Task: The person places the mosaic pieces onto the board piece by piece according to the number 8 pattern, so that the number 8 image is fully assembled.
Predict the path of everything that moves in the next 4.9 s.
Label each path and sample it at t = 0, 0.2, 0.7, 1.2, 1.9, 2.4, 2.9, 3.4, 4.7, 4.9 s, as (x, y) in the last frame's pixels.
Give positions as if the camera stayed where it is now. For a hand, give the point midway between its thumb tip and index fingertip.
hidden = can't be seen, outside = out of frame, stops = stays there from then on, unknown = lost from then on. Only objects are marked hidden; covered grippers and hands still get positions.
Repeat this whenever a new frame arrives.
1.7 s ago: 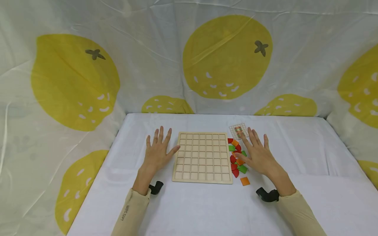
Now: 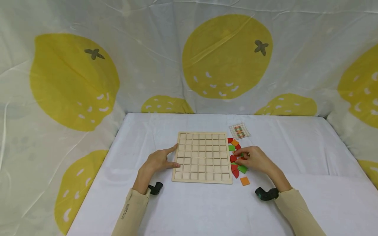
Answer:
red quarter-circle mosaic piece: (236, 157) (236, 157) (234, 157) (226, 151) (212, 142) (211, 142) stops
right hand: (231, 160) (231, 160) (231, 159) (224, 154) (209, 145) (208, 144) (206, 143) (205, 143) (233, 144) (233, 144)

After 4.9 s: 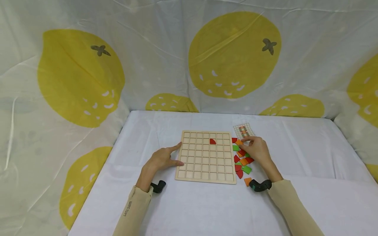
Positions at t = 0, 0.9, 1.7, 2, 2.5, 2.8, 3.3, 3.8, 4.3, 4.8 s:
orange square mosaic piece: (239, 142) (240, 144) (216, 142) (209, 142) (208, 141) stops
right hand: (238, 144) (239, 146) (213, 144) (207, 143) (205, 141) (204, 141) (203, 141) (209, 143) (229, 146) (240, 148)

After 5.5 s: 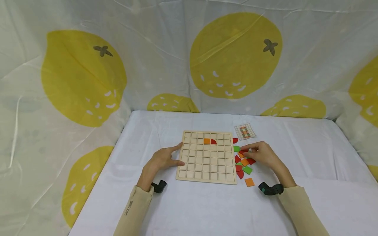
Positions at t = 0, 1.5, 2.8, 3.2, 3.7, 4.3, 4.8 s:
red quarter-circle mosaic piece: (242, 155) (209, 144) (201, 141) stops
right hand: (239, 153) (205, 145) (197, 142) (197, 141) (199, 141) (233, 146) (239, 148)

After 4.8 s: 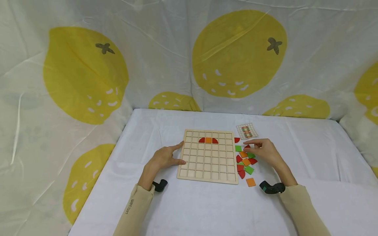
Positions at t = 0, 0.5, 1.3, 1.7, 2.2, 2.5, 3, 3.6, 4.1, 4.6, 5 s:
green square mosaic piece: (239, 148) (240, 147) (239, 147) (240, 147) (231, 146) (221, 147) (217, 147) stops
right hand: (241, 148) (239, 148) (235, 149) (239, 148) (230, 148) (219, 149) (215, 147) (214, 146) (214, 147) (225, 143) (242, 150)

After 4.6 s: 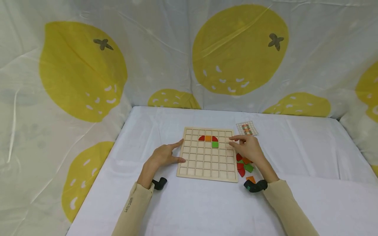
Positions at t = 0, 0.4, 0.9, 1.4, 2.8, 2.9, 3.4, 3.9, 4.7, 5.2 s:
red quarter-circle mosaic piece: (248, 146) (248, 146) (247, 145) (248, 145) (247, 147) (246, 147) (231, 148) (217, 151) stops
right hand: (226, 142) (242, 148) (245, 146) (244, 146) (242, 148) (241, 148) (226, 150) (212, 152) (209, 151) (223, 146)

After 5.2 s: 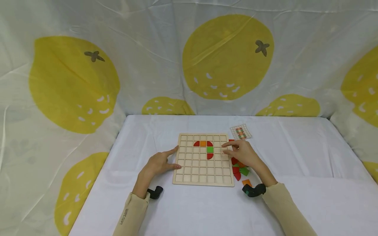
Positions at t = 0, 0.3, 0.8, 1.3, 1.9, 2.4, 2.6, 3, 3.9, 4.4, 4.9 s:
red quarter-circle mosaic piece: (231, 140) (231, 140) (231, 140) (231, 140) (231, 140) (232, 142) (233, 144) (235, 148) stops
right hand: (219, 150) (231, 149) (243, 151) (241, 149) (229, 144) (227, 144) (228, 146) (230, 148) (235, 152) (236, 157) (238, 155)

